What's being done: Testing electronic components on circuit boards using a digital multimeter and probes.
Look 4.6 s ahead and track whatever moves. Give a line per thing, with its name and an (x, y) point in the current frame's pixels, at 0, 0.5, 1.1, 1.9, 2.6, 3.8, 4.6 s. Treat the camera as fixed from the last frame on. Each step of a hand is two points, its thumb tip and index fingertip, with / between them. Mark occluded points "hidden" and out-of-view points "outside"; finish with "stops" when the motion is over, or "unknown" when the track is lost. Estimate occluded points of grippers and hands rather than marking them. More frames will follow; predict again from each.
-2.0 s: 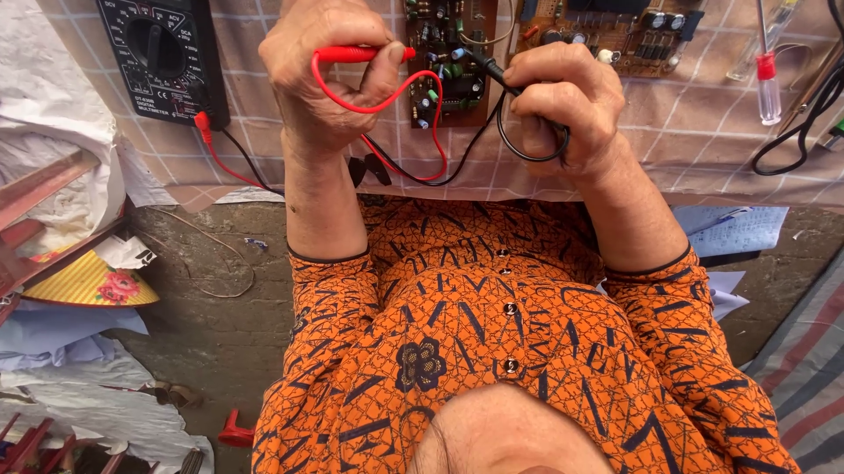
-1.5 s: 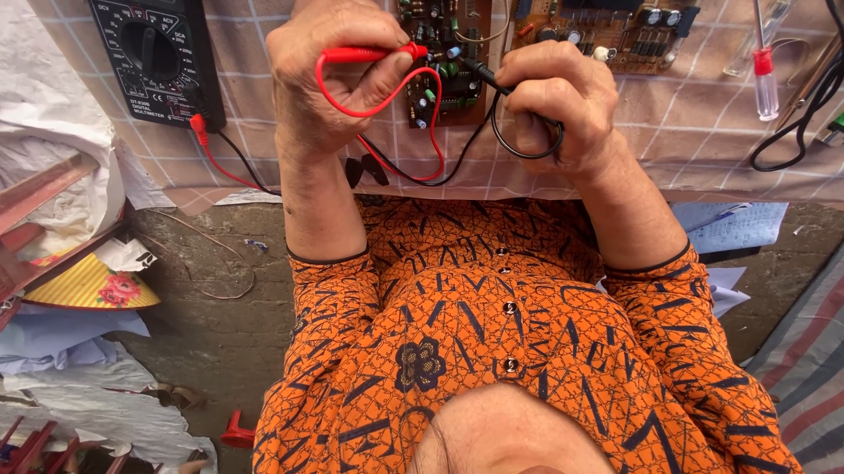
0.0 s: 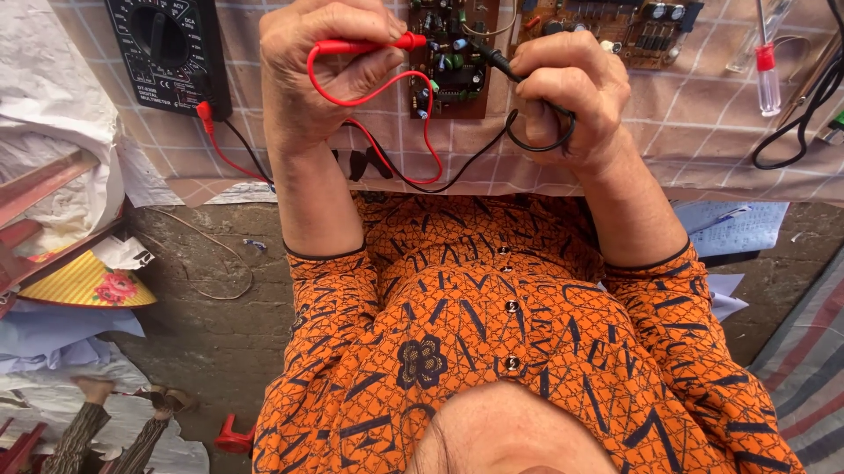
red multimeter probe: (372, 45) (373, 38) (373, 35) (363, 36) (346, 50) hidden (356, 67)
black multimeter probe: (520, 79) (525, 74) (528, 76) (539, 74) (523, 92) (530, 39) (580, 189)
left hand: (411, 47)/(396, 37) (413, 40)/(396, 37) (408, 32)/(391, 31) (392, 25)/(378, 41) (380, 46)/(367, 52) unknown
right hand: (531, 82)/(520, 89) (530, 67)/(524, 84) (530, 69)/(530, 80) (560, 69)/(544, 79) (524, 83)/(518, 89) (545, 50)/(543, 66) (607, 219)/(588, 232)

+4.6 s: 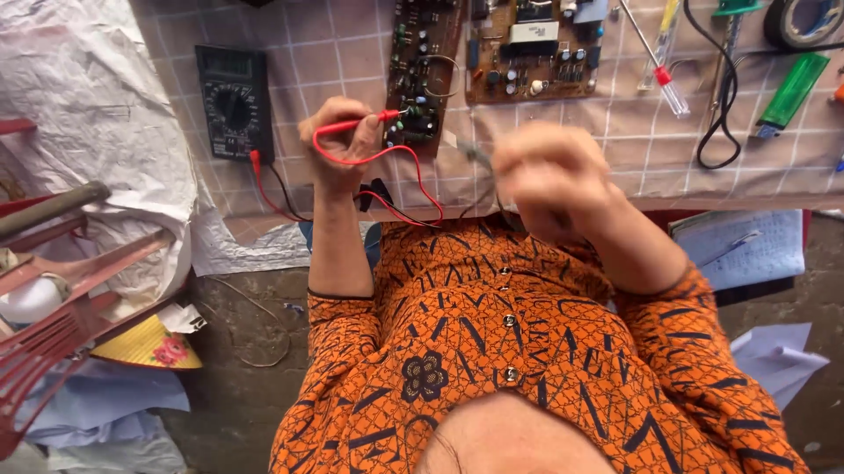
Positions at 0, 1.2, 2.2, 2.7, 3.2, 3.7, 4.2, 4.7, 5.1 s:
red multimeter probe: (359, 122) (359, 121) (356, 123) (382, 122) (379, 111) (363, 106) (368, 103) stops
black multimeter probe: (493, 167) (470, 124) (461, 119) (482, 117) (477, 109) (473, 101) (465, 105) stops
left hand: (373, 112)/(371, 116) (373, 111)/(370, 114) (370, 108)/(367, 119) (398, 114)/(394, 116) (391, 113)/(388, 106) (371, 104)/(372, 101) (378, 95)/(381, 97) stops
right hand: (516, 186)/(506, 198) (478, 124)/(470, 127) (475, 139)/(467, 138) (498, 139)/(479, 132) (482, 131)/(476, 121) (489, 103)/(483, 110) (482, 118)/(477, 119) (485, 130)/(480, 130) (482, 129)/(477, 129)

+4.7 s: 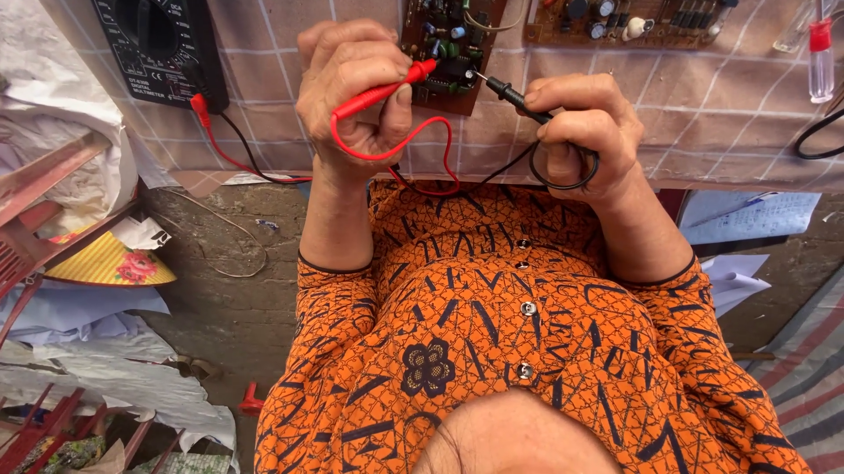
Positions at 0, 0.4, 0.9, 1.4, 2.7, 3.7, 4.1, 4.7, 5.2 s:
red multimeter probe: (386, 90) (389, 96) (400, 96) (400, 99) (390, 97) (397, 97) (397, 97) stops
left hand: (405, 81)/(402, 78) (411, 89)/(404, 86) (422, 86)/(419, 82) (424, 91)/(421, 85) (413, 90)/(410, 87) (418, 90)/(415, 86) (419, 87)/(416, 85) (421, 85)/(419, 79) (420, 82)/(418, 77)
right hand: (557, 147)/(542, 131) (554, 147)/(538, 131) (562, 136)/(547, 124) (563, 117)/(548, 114) (560, 136)/(547, 123) (550, 155)/(534, 131) (548, 152)/(534, 126) (559, 116)/(543, 103) (558, 115)/(545, 102)

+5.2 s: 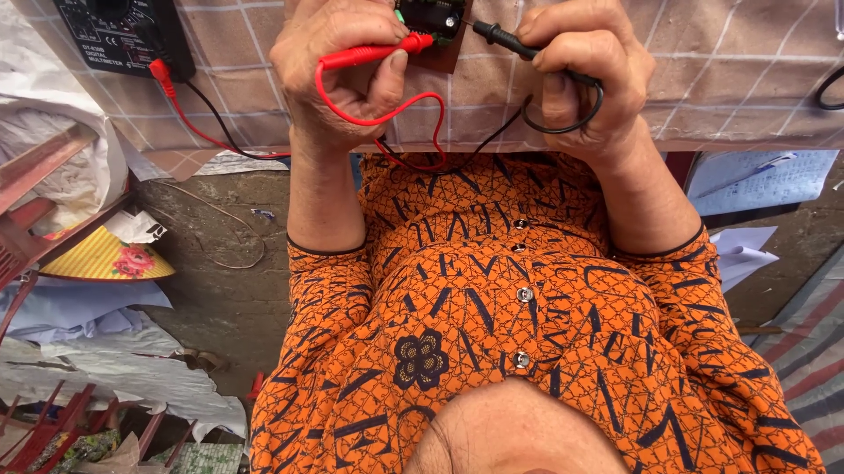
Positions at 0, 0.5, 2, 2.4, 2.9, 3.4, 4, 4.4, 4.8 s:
red multimeter probe: (376, 51) (380, 49) (363, 63) (369, 61) (370, 65) (351, 76) (343, 65) (326, 70) (341, 66)
black multimeter probe: (526, 50) (529, 42) (500, 76) (502, 80) (501, 76) (499, 76) (503, 65) (494, 64) (480, 67)
left hand: (400, 41)/(398, 37) (403, 36)/(400, 36) (380, 39)/(380, 48) (387, 41)/(385, 45) (389, 42)/(386, 49) (374, 61)/(368, 53) (362, 46)/(363, 49) (354, 24)/(348, 0) (373, 39)/(366, 38)
right hand: (555, 73)/(540, 62) (554, 61)/(540, 52) (524, 116)/(499, 94) (524, 115)/(502, 97) (530, 112)/(506, 94) (528, 116)/(502, 94) (547, 97)/(525, 80) (517, 86)/(500, 75) (509, 78)/(490, 74)

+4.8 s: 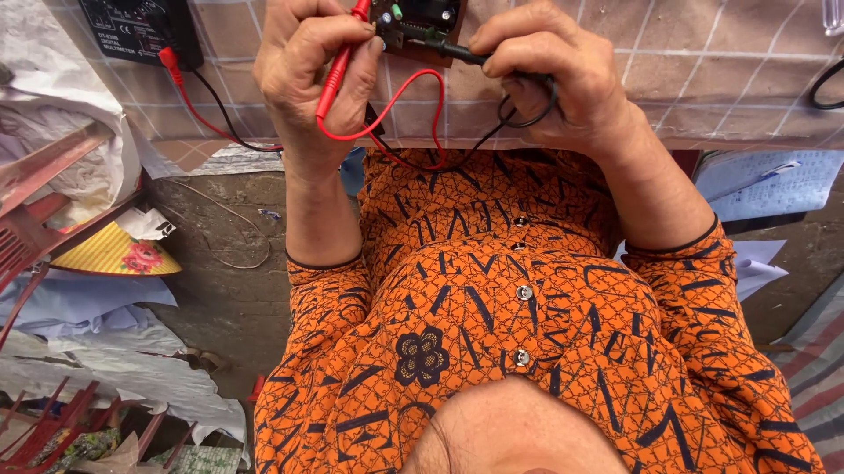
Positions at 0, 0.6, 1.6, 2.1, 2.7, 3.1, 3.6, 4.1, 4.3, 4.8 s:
red multimeter probe: (343, 59) (347, 71) (363, 78) (370, 79) (400, 86) (410, 86) (363, 135) (425, 88) (390, 136) (325, 174)
black multimeter probe: (483, 61) (503, 33) (504, 15) (504, 6) (523, 14) outside (568, 38) (563, 45) (570, 43) (567, 58)
left hand: (376, 32)/(368, 31) (372, 42)/(366, 49) (386, 46)/(385, 57) (389, 46)/(394, 60) (418, 39)/(423, 28) (401, 10)/(407, 16) (393, 69)/(383, 70) (412, 22)/(420, 26) (410, 54)/(403, 63) (341, 126)/(341, 122)
right hand: (511, 71)/(493, 68) (541, 35)/(527, 27) unknown

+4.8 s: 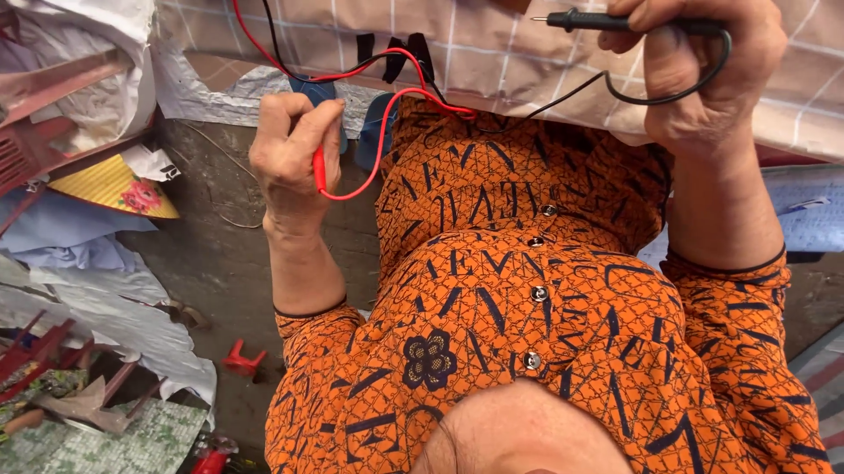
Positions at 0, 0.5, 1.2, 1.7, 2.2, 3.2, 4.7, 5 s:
red multimeter probe: (319, 161) (361, 83) (382, 57) (395, 62) (394, 64) (370, 82) (379, 69) (380, 76)
black multimeter probe: (612, 22) outside (589, 27) (575, 24) (559, 25) (551, 55) stops
left hand: (335, 103)/(334, 98) (390, 63)/(370, 48) (417, 28)/(404, 29) (428, 33)/(422, 33) (428, 30)/(417, 35) (402, 40)/(389, 59) (402, 25)/(391, 41) (404, 34)/(396, 53)
right hand: (660, 9)/(646, 21) outside/(829, 8) (628, 49)/(601, 41) (619, 86)/(590, 57) (584, 79)/(567, 59) (590, 115)/(563, 79) (578, 112)/(552, 82) (578, 100)/(554, 80)

